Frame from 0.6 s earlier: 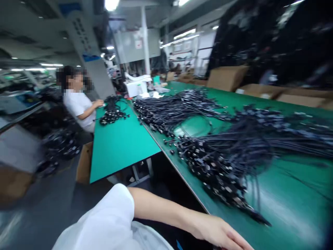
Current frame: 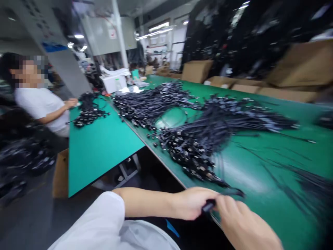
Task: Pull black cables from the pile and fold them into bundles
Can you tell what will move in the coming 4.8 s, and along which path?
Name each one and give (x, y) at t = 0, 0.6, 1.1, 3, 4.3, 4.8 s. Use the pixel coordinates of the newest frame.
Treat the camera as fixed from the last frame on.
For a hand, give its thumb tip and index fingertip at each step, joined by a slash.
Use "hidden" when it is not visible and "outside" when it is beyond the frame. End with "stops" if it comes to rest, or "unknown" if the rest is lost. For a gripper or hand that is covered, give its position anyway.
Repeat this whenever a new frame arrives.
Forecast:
black cable: (209, 206) (256, 221) (247, 220) hidden hidden hidden
black cable: hidden hidden hidden (200, 121) (248, 78) (277, 160)
left hand: (222, 200)/(222, 202) (233, 229)/outside (255, 225)/(246, 217) (194, 124)/(195, 122) (168, 98)/(167, 110) (251, 150)/(250, 165)
right hand: (221, 209)/(217, 213) (271, 223)/(263, 232) (263, 220)/(254, 228) (282, 172)/(270, 161) outside outside/(327, 188)

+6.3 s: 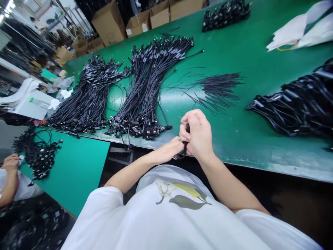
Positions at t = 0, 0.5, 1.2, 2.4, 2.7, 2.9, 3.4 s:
black cable: (184, 144) (187, 137) (185, 129) (180, 143) (187, 137) (181, 131) (179, 135)
left hand: (184, 144)/(186, 153) (186, 138)/(185, 146) (185, 130)/(187, 136) (182, 141)/(185, 132) (186, 142)/(188, 131) (187, 134)/(190, 131) (176, 126)/(183, 132)
right hand: (187, 113)/(186, 121) (198, 113)/(189, 123) (223, 113)/(225, 114) (183, 145)/(182, 142) (186, 142)/(186, 143) (185, 133)/(184, 138) (177, 127)/(183, 135)

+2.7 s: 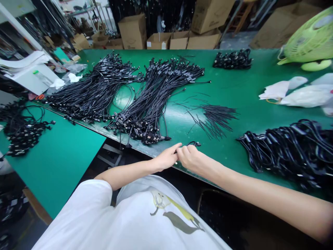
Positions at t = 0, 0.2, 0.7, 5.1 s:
black cable: (184, 151) (181, 143) (179, 146) hidden
left hand: (182, 155)/(185, 145) (186, 148)/(188, 146) (181, 136)/(184, 145) (153, 130)/(160, 130)
right hand: (183, 154)/(182, 155) (184, 146)/(181, 150) (180, 138)/(182, 148) unknown

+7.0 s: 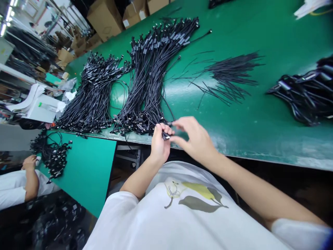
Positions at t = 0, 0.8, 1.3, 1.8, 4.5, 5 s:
black cable: (166, 133) (177, 136) (185, 146) (176, 129) hidden (171, 144)
black twist tie: hidden hidden (200, 98) (223, 101) hidden hidden
left hand: (160, 124)/(166, 131) (179, 129)/(177, 140) (184, 147)/(182, 155) (176, 128)/(178, 135) unknown
right hand: (168, 135)/(169, 123) (179, 138)/(171, 131) (187, 146)/(193, 149) (229, 100)/(231, 103) unknown

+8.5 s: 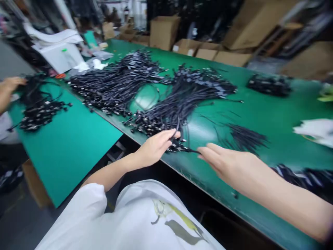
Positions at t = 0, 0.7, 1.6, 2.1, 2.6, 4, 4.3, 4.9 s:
black cable: (185, 148) (190, 148) (199, 140) (199, 151) (200, 170) (203, 184) (202, 183) (193, 175)
left hand: (176, 144)/(182, 139) (173, 118)/(179, 122) (198, 148)/(194, 155) (192, 144)/(187, 154) (200, 169)/(196, 180) (212, 182)/(201, 189) (203, 182)/(196, 188) (202, 172)/(195, 180)
right hand: (201, 153)/(202, 154) (224, 174)/(213, 172) (201, 147)/(204, 135) (215, 138)/(200, 138) (212, 142)/(202, 143) (210, 184)/(208, 186) (203, 183)/(206, 187) (197, 174)/(196, 177)

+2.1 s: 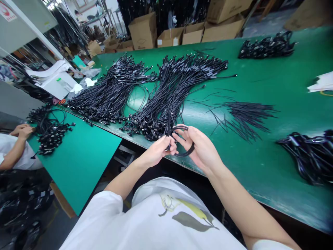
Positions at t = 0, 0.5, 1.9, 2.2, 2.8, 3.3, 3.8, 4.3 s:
black cable: (181, 141) (187, 159) (199, 171) (201, 171) (189, 165) (187, 156) (199, 146) (198, 150)
black twist tie: hidden hidden hidden hidden (224, 117) (216, 115) (230, 124) hidden
left hand: (172, 136)/(173, 146) (186, 158)/(190, 169) (205, 169)/(199, 177) (200, 170)/(195, 177) (195, 160)/(193, 169) (187, 157)/(186, 165) (201, 147)/(201, 143) (193, 155)/(197, 143)
right hand: (189, 126)/(181, 128) (189, 130)/(184, 133) (206, 171)/(206, 173) (202, 171)/(206, 175) (192, 164)/(194, 167) (222, 118)/(222, 120) (231, 133)/(228, 130) (200, 162)/(190, 160)

